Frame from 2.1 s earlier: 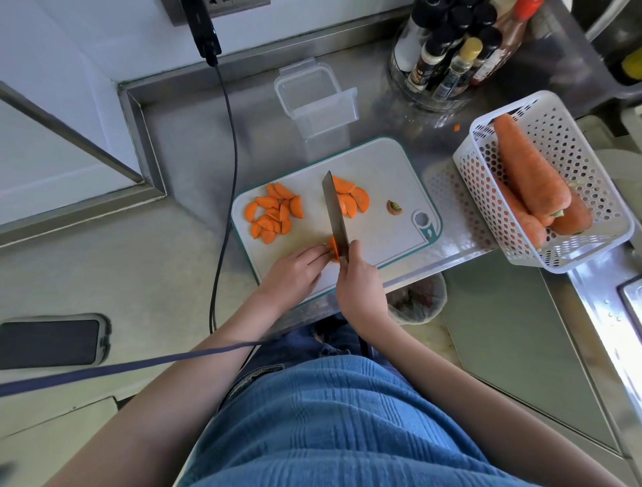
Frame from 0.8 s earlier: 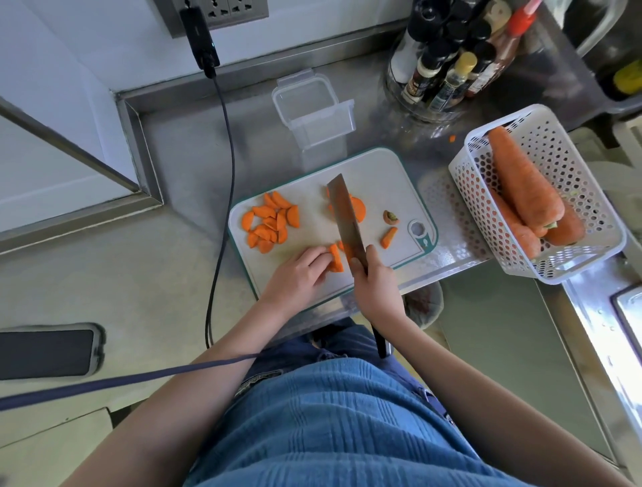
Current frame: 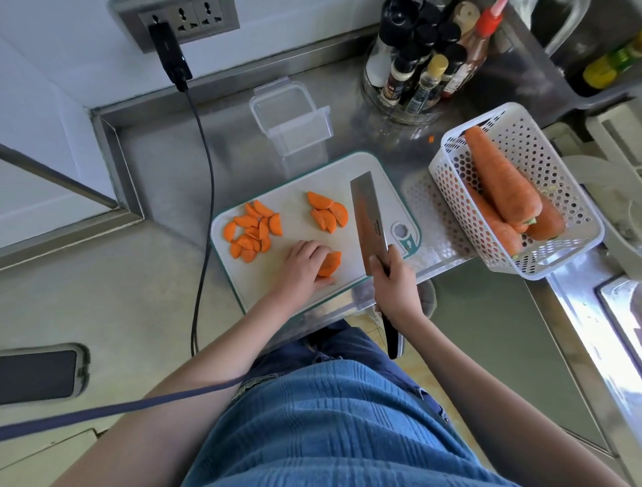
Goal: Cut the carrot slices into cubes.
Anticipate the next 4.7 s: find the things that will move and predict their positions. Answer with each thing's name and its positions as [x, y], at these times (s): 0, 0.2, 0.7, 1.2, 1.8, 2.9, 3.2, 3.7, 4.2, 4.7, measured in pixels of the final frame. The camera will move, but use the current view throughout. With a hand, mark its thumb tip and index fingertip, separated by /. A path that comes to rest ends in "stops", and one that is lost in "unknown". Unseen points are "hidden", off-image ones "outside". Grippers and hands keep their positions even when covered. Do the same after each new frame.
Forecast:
kitchen knife with black handle: [375, 248] [395, 238] [399, 237] [374, 246] [381, 267] [406, 264] [395, 267] [367, 264] [357, 266] [386, 262]
bunch of cut carrot pieces: [328, 264] [336, 256] [350, 238] [330, 262] stops
half-moon carrot slice: [319, 200] [319, 200] [319, 200] [319, 200] [319, 200] [319, 200] [333, 193] [329, 186] stops
half-moon carrot slice: [340, 213] [340, 213] [340, 213] [340, 213] [340, 213] [340, 213] [350, 203] stops
stacked pair of carrot slices: [324, 219] [324, 219] [324, 219] [324, 219] [324, 219] [324, 219] [339, 208] [327, 210] [327, 210] [333, 206]
left hand: [334, 283]/[325, 256] [350, 250]/[338, 240] [346, 246]/[348, 236] [319, 257]/[327, 247] [348, 242]/[342, 243] [330, 225]/[345, 193] [336, 207]/[342, 181] [315, 278]/[317, 253] [326, 279]/[322, 252] [320, 228]/[324, 225]
right hand: [374, 257]/[385, 270] [392, 250]/[395, 261] [406, 256]/[412, 264] [398, 269]/[402, 268] [404, 285]/[404, 275] [423, 284]/[433, 291] [409, 285]/[418, 292] [375, 284]/[382, 295] [364, 286]/[370, 296] [387, 278]/[392, 293]

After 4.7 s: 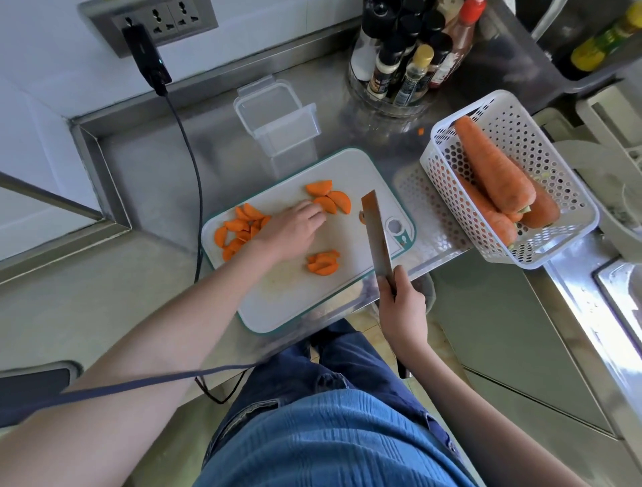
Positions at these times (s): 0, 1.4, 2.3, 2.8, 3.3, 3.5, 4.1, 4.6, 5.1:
kitchen knife with black handle: [381, 259] [417, 251] [412, 256] [402, 232] [383, 236] [354, 247] [334, 253] [335, 255] [341, 247]
carrot stem end: [362, 217] [396, 206] [418, 212] [429, 216] stops
left hand: [312, 229]/[316, 225] [321, 279]/[329, 252] [324, 276]/[326, 267] [327, 273]/[331, 248] [328, 271]/[325, 247] [326, 273]/[325, 248] [322, 269]/[319, 258] [329, 272]/[318, 264] [323, 268]/[318, 260]
right hand: [384, 276]/[389, 290] [419, 261]/[418, 273] [412, 271]/[413, 284] [406, 238]/[405, 246] [386, 248]/[387, 257] [361, 268]/[366, 276] [343, 276]/[344, 281] [342, 274]/[346, 278] [345, 263]/[352, 273]

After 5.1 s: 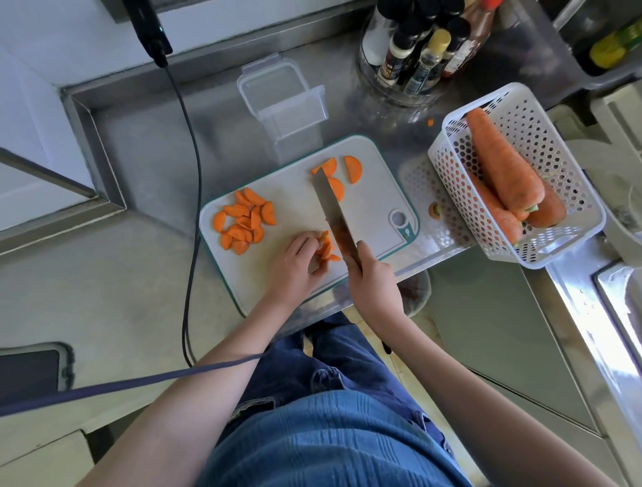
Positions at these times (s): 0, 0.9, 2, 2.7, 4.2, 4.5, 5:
kitchen knife with black handle: [344, 238] [331, 238] [328, 236] [324, 236] [324, 234] stops
bunch of cut carrot pieces: [326, 248] [324, 247] [315, 247] [313, 244] stops
left hand: [324, 259]/[319, 250] [326, 259]/[317, 252] [314, 253]/[310, 243] [316, 250]/[313, 244] [313, 251]/[308, 241] [313, 251]/[305, 245] [313, 249]/[304, 251]
right hand: [347, 254]/[354, 264] [339, 260]/[343, 249] [330, 252]/[337, 260] [328, 253]/[333, 258] [327, 248]/[333, 253] [324, 249]/[332, 257] [328, 249]/[332, 248]

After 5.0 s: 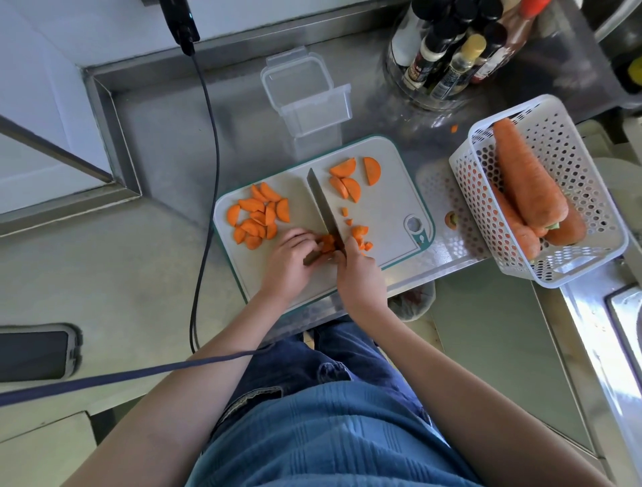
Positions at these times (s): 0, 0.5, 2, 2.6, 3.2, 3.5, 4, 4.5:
kitchen knife with black handle: [335, 233] [336, 234] [345, 231] [347, 258] [376, 241] [377, 258] [394, 258] [392, 259]
bunch of cut carrot pieces: [327, 244] [325, 248] [338, 254] [365, 245] [378, 230] [383, 227] stops
left hand: [326, 250]/[316, 251] [317, 262]/[311, 253] [327, 254]/[333, 242] [285, 278]/[297, 261] [291, 272]/[305, 263] [315, 258]/[324, 253] [393, 250]/[383, 236] [404, 258]/[392, 254]
right hand: [342, 251]/[345, 251] [337, 252]/[344, 261] [349, 246]/[350, 241] [351, 271]/[355, 274] [394, 256]/[395, 253] [405, 289]/[404, 267] [419, 278]/[418, 257] [414, 281]/[419, 259]

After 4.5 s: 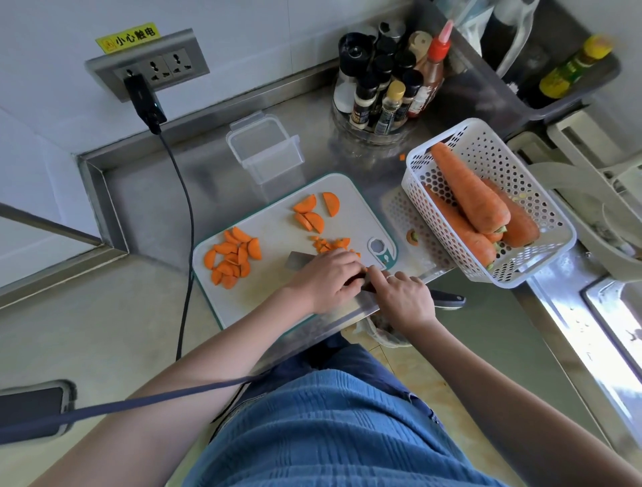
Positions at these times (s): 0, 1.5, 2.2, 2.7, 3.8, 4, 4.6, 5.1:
kitchen knife with black handle: [359, 280] [376, 257] [369, 251] [391, 254] [364, 251] [364, 252] [360, 253] [358, 252]
half-moon carrot slice: [305, 204] [305, 204] [305, 204] [311, 206] [301, 281] [300, 297] stops
stacked pair of carrot slices: [310, 221] [305, 223] [291, 275] [291, 275] [291, 275] [291, 276] [297, 291] [299, 297]
left hand: [363, 277]/[357, 275] [305, 228]/[309, 215] [284, 256]/[283, 256] [305, 212]/[308, 199] [286, 301]/[310, 304] [281, 287]/[301, 254] [301, 305]/[304, 271] [306, 314]/[304, 282]
right hand: [386, 299]/[381, 276] [395, 275]/[403, 273] [379, 262]/[389, 263] [392, 255]/[400, 259] [367, 260]/[378, 266] [366, 258]/[377, 264] stops

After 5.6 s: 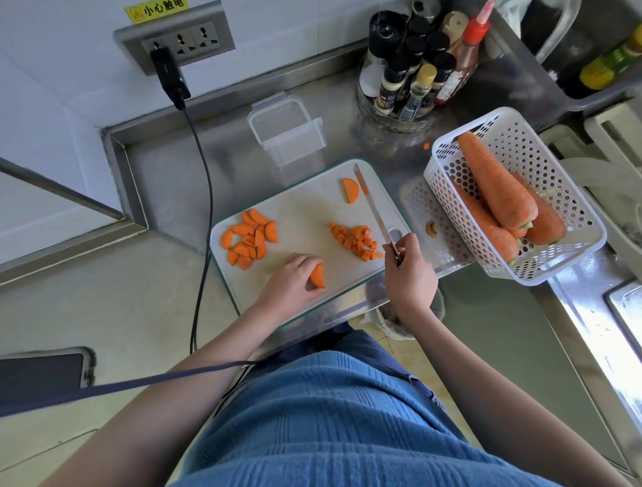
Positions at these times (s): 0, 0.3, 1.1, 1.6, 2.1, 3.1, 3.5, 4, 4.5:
kitchen knife with black handle: [387, 236] [393, 233] [405, 228] [375, 232] [386, 233] [370, 232] [360, 239] [320, 252] [316, 252]
half-moon carrot slice: [318, 276] [320, 267] [320, 267] [320, 267] [321, 270] [299, 271] [312, 265] stops
half-moon carrot slice: [350, 190] [350, 190] [308, 202] [301, 275] [320, 268] [298, 269] [311, 263] stops
stacked pair of carrot slices: [317, 274] [320, 265] [320, 265] [320, 265] [321, 269] [298, 269] [311, 263] stops
left hand: [320, 289]/[318, 261] [335, 256]/[321, 216] [319, 205]/[315, 200] [299, 259]/[296, 256] [329, 280]/[325, 243] [308, 292]/[304, 243] [320, 281]/[308, 239] [305, 264]/[303, 254] [289, 282]/[305, 263]
right hand: [390, 244]/[400, 251] [397, 243]/[406, 251] [410, 243]/[417, 250] [378, 242]/[389, 247] [389, 246]/[400, 255] [377, 248]/[386, 253] [364, 252]/[372, 257] [326, 267]/[330, 276] [322, 266]/[326, 276]

